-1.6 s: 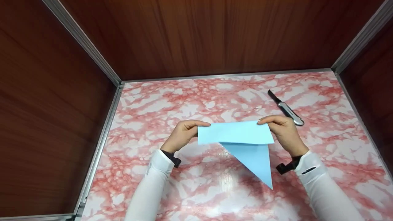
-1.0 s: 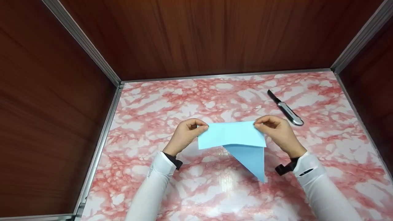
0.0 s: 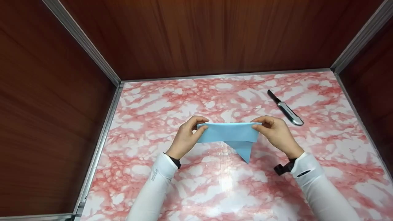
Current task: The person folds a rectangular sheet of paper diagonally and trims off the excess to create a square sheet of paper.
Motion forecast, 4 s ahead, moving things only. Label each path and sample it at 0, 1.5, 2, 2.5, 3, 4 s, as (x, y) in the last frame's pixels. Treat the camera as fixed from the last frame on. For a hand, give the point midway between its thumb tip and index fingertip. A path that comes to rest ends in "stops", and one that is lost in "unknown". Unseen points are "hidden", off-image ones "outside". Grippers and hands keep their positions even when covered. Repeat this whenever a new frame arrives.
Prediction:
left hand: (211, 122) (227, 128) (231, 129) (229, 130) (228, 131) (232, 127)
right hand: (255, 122) (244, 124) (240, 126) (241, 127) (243, 127) (242, 130)

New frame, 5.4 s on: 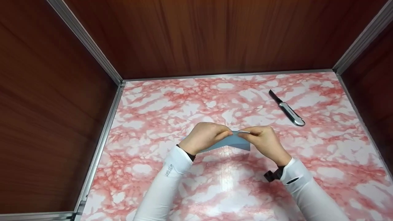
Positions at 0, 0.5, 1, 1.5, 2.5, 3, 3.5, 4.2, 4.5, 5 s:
light blue paper sheet: (228, 141) (230, 139) (229, 136) (230, 135) (235, 135) (237, 135) (238, 134) (229, 139) (229, 139) (226, 136)
left hand: (233, 134) (230, 133) (225, 133) (221, 132) (213, 130) (211, 129) (210, 126) (237, 128) (238, 130) (234, 128)
right hand: (241, 132) (243, 131) (246, 129) (249, 129) (256, 128) (260, 128) (259, 128) (243, 129) stops

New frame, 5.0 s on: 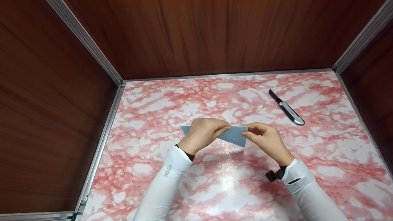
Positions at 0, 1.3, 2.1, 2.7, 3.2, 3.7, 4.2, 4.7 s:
light blue paper sheet: (226, 135) (228, 136) (230, 133) (236, 131) (236, 132) (235, 134) (232, 135) (231, 137)
left hand: (234, 127) (232, 128) (221, 125) (209, 124) (206, 125) (201, 123) (221, 133) (241, 150)
right hand: (245, 128) (246, 129) (255, 126) (263, 126) (263, 126) (259, 126) (251, 130) (250, 133)

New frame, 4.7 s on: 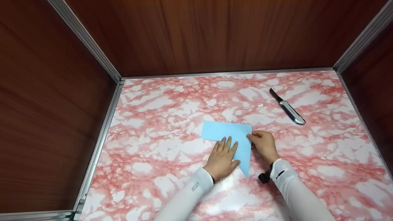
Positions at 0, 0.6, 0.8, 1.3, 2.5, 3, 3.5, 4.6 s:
right hand: (250, 132) (252, 128) (250, 128) (244, 135) (245, 150) (241, 154) (242, 151) (286, 116)

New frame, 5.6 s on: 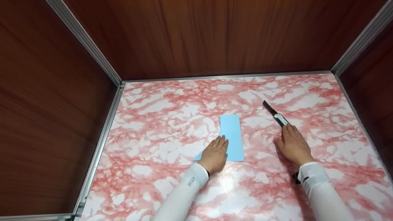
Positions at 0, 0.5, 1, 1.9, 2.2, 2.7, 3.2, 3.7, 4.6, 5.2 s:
silver and black utility knife: (282, 121) (277, 137) (275, 146) (274, 146) (272, 146) (269, 150) (268, 155) (267, 156) (268, 158) (265, 158)
right hand: (282, 129) (280, 147) (279, 158) (278, 146) (276, 145) (272, 149) (271, 153) (270, 155) stops

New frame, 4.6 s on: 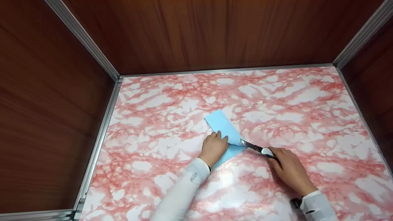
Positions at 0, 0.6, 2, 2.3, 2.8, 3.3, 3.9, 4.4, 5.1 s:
silver and black utility knife: (268, 153) (265, 153) (262, 154) (265, 153) (266, 152) (261, 150) (258, 148) (260, 147) (263, 147)
right hand: (271, 151) (269, 152) (267, 152) (269, 152) (271, 151) (267, 149) (263, 147) (264, 145) (267, 145)

